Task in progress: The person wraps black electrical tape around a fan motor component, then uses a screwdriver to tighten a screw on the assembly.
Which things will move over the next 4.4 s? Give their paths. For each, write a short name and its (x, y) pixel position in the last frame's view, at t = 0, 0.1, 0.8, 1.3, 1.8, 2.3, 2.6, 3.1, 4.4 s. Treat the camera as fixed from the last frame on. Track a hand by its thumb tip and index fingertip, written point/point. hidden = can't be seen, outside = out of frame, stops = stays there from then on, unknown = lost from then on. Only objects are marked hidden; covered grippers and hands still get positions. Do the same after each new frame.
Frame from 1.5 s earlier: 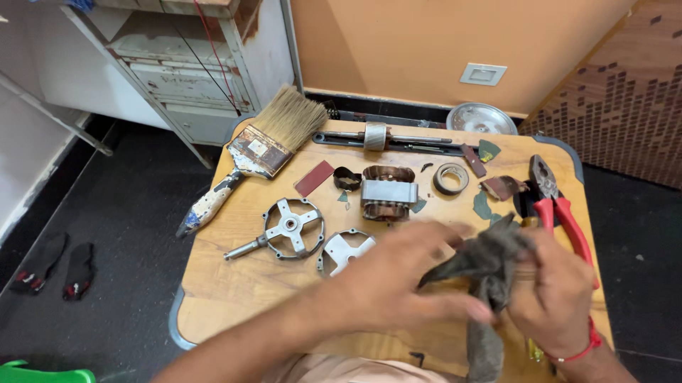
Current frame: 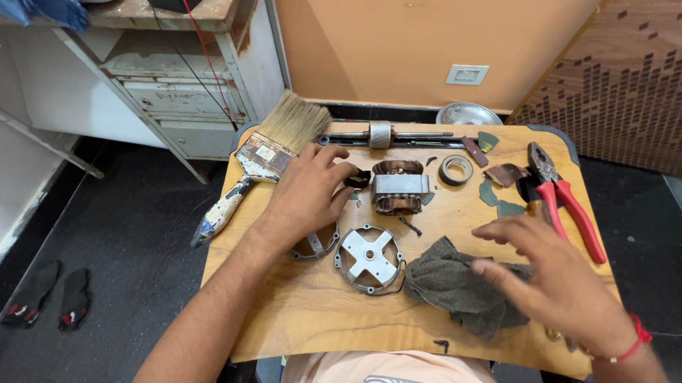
black electrical tape roll: (455, 170) (455, 170) (455, 170) (462, 163) (451, 214) (449, 219) (446, 222) (445, 227) (420, 214)
curled black strip of old tape: (359, 180) (359, 179) (325, 158) (321, 157) stops
left hand: (348, 192)/(351, 173) (348, 193)/(352, 173) (321, 171)/(320, 160) (388, 191)/(381, 162) (447, 249)/(439, 226) (430, 257)/(429, 222) (442, 265)/(434, 190) (441, 261)/(433, 199) (422, 243)/(424, 218)
right hand: (479, 267)/(483, 233) (489, 242)/(495, 221) (479, 186)/(481, 174) (468, 191)/(469, 174) (474, 228)/(473, 215) (455, 251)/(453, 236) (459, 253)/(452, 239) (472, 246)/(469, 223) (459, 237)/(462, 223)

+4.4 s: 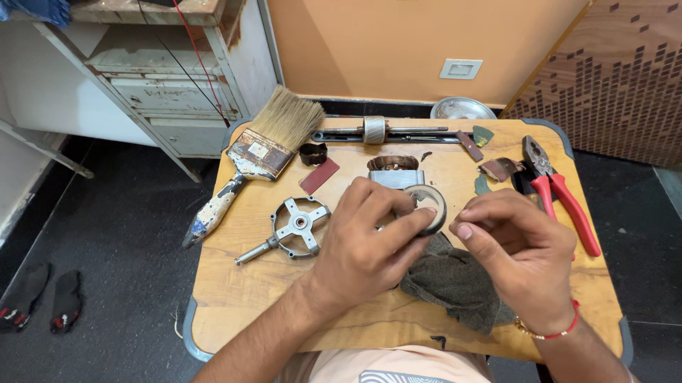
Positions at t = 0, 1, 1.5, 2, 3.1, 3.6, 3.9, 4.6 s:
black electrical tape roll: (424, 210) (417, 207) (419, 207) (414, 205) (411, 204) (411, 204) (414, 205) (405, 199)
left hand: (426, 239)/(429, 214) (412, 243)/(414, 230) (414, 234)/(421, 221) (414, 239)/(414, 228) (415, 236)/(413, 224) (414, 236)/(412, 227) (410, 235)/(414, 221) (405, 227)/(406, 213)
right hand: (462, 231)/(465, 217) (441, 223)/(438, 221) (440, 227)/(438, 226) (447, 228)/(439, 223) (434, 220)/(427, 219) (431, 218)/(429, 217) (441, 223)/(443, 223) (438, 228)/(434, 211)

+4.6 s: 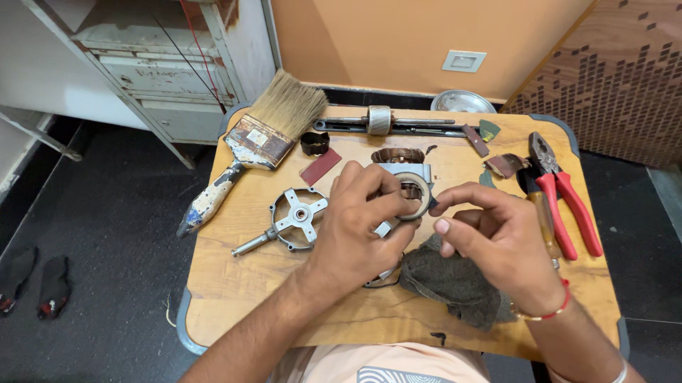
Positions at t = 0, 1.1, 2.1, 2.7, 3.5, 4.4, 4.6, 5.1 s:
black electrical tape roll: (410, 196) (405, 193) (409, 198) (406, 196) (415, 215) (429, 222) (427, 227) (423, 231)
left hand: (411, 225)/(413, 210) (414, 222)/(409, 207) (408, 225)/(418, 213) (424, 224)/(414, 207) (435, 250)/(428, 220) (442, 246)/(438, 237) (440, 249)/(434, 238) (435, 255)/(430, 245)
right hand: (443, 227)/(438, 209) (447, 212)/(441, 207) (432, 210)/(435, 211) (454, 209)/(459, 192) (447, 226)/(451, 212) (477, 232)/(475, 214) (468, 241)/(459, 211) (461, 242)/(457, 229)

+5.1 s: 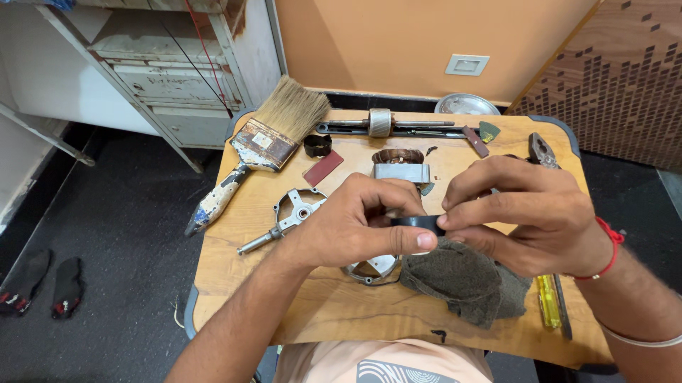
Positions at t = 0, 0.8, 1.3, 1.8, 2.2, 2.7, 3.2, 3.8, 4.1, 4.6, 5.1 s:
black electrical tape roll: (417, 223) (410, 226) (409, 220) (407, 236) (441, 213) (448, 207) (456, 201) (467, 194) (470, 187) (471, 173) (458, 173)
left hand: (428, 246)/(425, 238) (414, 209)/(407, 230) (432, 253)/(411, 225) (410, 249)/(411, 247) (415, 221)/(409, 189) (461, 242)/(454, 217) (448, 209)/(445, 209) (431, 175)/(429, 185) (426, 169)/(423, 179) (398, 165)/(398, 171) (375, 171)/(374, 182)
right hand: (453, 235)/(449, 221) (463, 227)/(468, 205) (436, 221)/(432, 227) (456, 227)/(455, 248) (474, 204)/(475, 224) (461, 219)/(460, 237) (468, 220)/(454, 230) (482, 218)/(475, 205) (480, 211)/(477, 199) (456, 191)/(467, 172) (430, 175)/(449, 174)

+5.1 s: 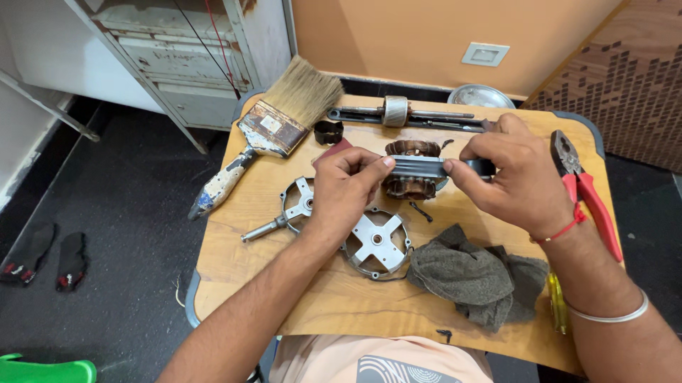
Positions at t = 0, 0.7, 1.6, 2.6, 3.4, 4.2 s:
left hand: (390, 161)/(388, 173) (377, 155)/(376, 167) stops
right hand: (449, 168)/(469, 168) (478, 163)/(478, 159) (453, 167)/(473, 161) stops

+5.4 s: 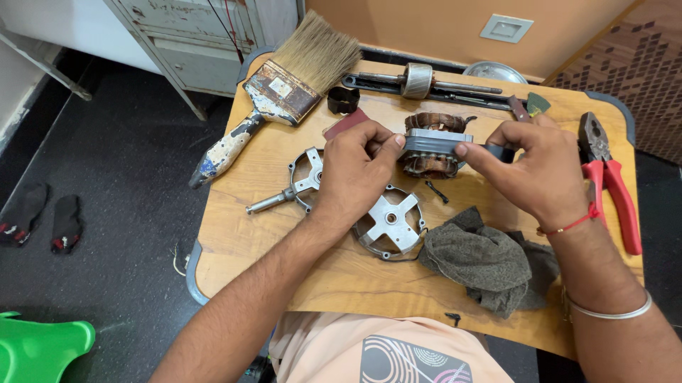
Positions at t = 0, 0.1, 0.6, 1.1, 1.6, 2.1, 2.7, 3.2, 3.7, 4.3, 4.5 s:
black electrical tape roll: (498, 153) (495, 153) (494, 152) (481, 150) (477, 144) (491, 146) (477, 136) (469, 127) hidden hidden hidden
right hand: (461, 154)/(490, 150) (451, 153)/(489, 153) (465, 151)/(479, 149) (433, 156)/(477, 145) (431, 152)/(479, 156) (478, 152)/(476, 154) (428, 144)/(478, 160) (431, 139)/(476, 157) (427, 140)/(469, 155) (429, 142)/(465, 147) (428, 142)/(464, 147)

